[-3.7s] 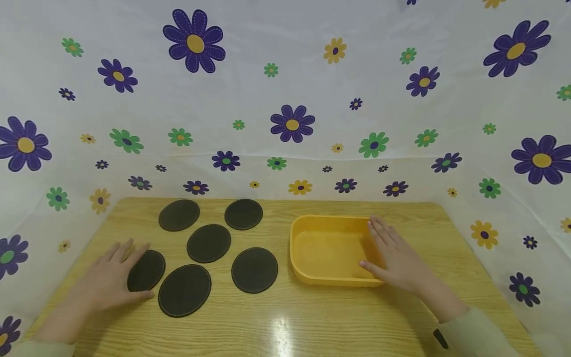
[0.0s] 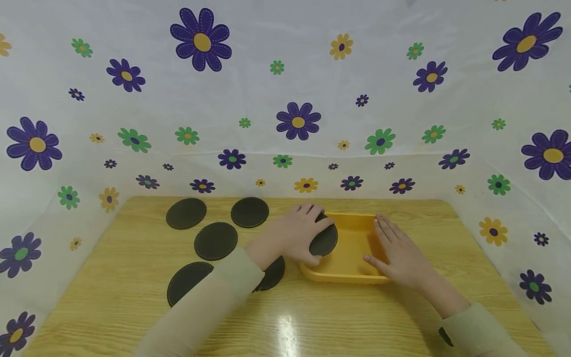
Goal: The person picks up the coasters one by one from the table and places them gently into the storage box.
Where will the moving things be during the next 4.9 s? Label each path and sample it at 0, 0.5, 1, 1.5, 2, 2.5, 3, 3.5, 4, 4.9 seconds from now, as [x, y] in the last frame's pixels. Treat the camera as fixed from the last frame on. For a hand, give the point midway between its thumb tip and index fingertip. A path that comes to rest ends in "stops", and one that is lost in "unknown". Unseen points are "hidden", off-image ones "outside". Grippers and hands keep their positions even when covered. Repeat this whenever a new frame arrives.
round black coaster: [319, 239] [332, 244] [328, 252] stops
round black coaster: [265, 270] [265, 270] [265, 270] [265, 270] [265, 270] [265, 270] [265, 270] [262, 268] [261, 260] [286, 230]
left hand: [328, 238] [343, 245] [341, 253] [337, 249] [313, 243] [281, 252] [275, 267] [276, 267] [274, 260] [297, 233]

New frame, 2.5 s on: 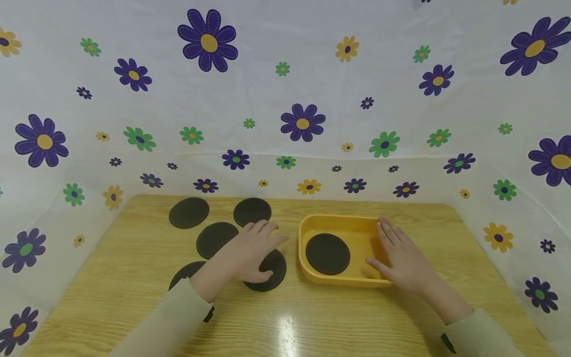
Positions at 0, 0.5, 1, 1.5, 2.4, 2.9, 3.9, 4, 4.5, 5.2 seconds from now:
round black coaster: [264, 270] [264, 270] [264, 269] [264, 261] [289, 231] [318, 228] [329, 254] stops
left hand: [283, 253] [277, 268] [278, 268] [276, 261] [299, 235] [326, 233] [339, 256] [339, 256] [338, 256] [324, 236]

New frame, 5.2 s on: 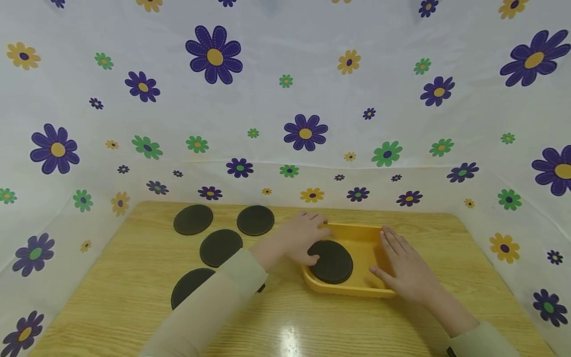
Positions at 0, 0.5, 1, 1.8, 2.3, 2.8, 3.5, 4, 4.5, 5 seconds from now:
round black coaster: [256, 220] [256, 220] [256, 220] [257, 222] [257, 222] [261, 223] [281, 220] [312, 227] [336, 246] [333, 258]
left hand: [326, 244] [299, 227] [281, 224] [270, 223] [270, 223] [274, 223] [293, 223] [323, 232] [348, 250] [347, 259]

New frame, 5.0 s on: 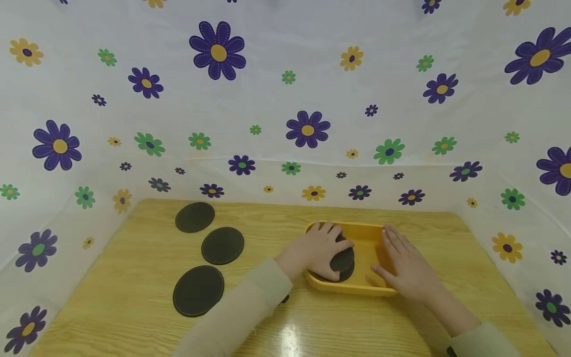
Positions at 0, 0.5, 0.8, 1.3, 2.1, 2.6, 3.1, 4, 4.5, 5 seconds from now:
left hand: [347, 257] [345, 261] [345, 261] [343, 258] [301, 239] [266, 232] [246, 233] [241, 240] [241, 242] [245, 237]

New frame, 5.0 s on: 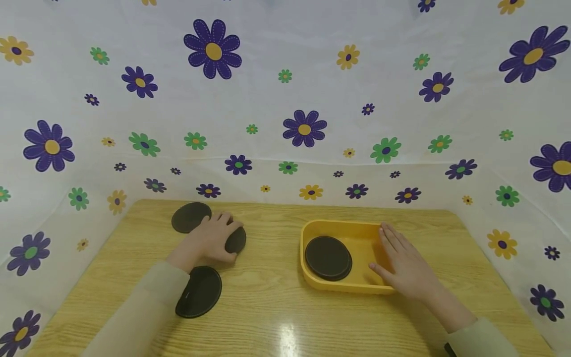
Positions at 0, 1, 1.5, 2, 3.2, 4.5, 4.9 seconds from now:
round black coaster: [227, 241] [278, 233] [313, 238] [330, 250] [329, 257] stops
left hand: [242, 237] [290, 234] [324, 242] [344, 252] [343, 257] [286, 258] [251, 271]

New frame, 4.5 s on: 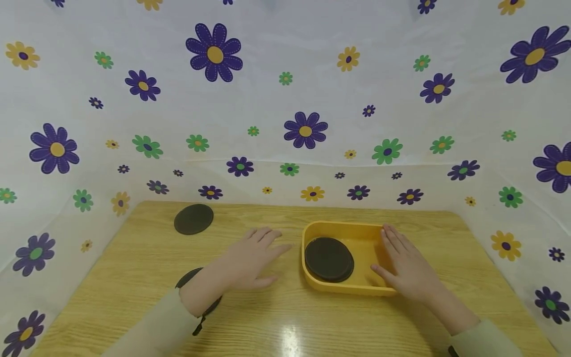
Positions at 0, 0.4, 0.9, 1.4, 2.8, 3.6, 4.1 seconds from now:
round black coaster: [198, 293] [198, 293] [198, 293] [199, 293] [210, 282] [250, 259] [281, 247]
left hand: [287, 259] [253, 272] [227, 284] [218, 291] [226, 278] [264, 258] [292, 248]

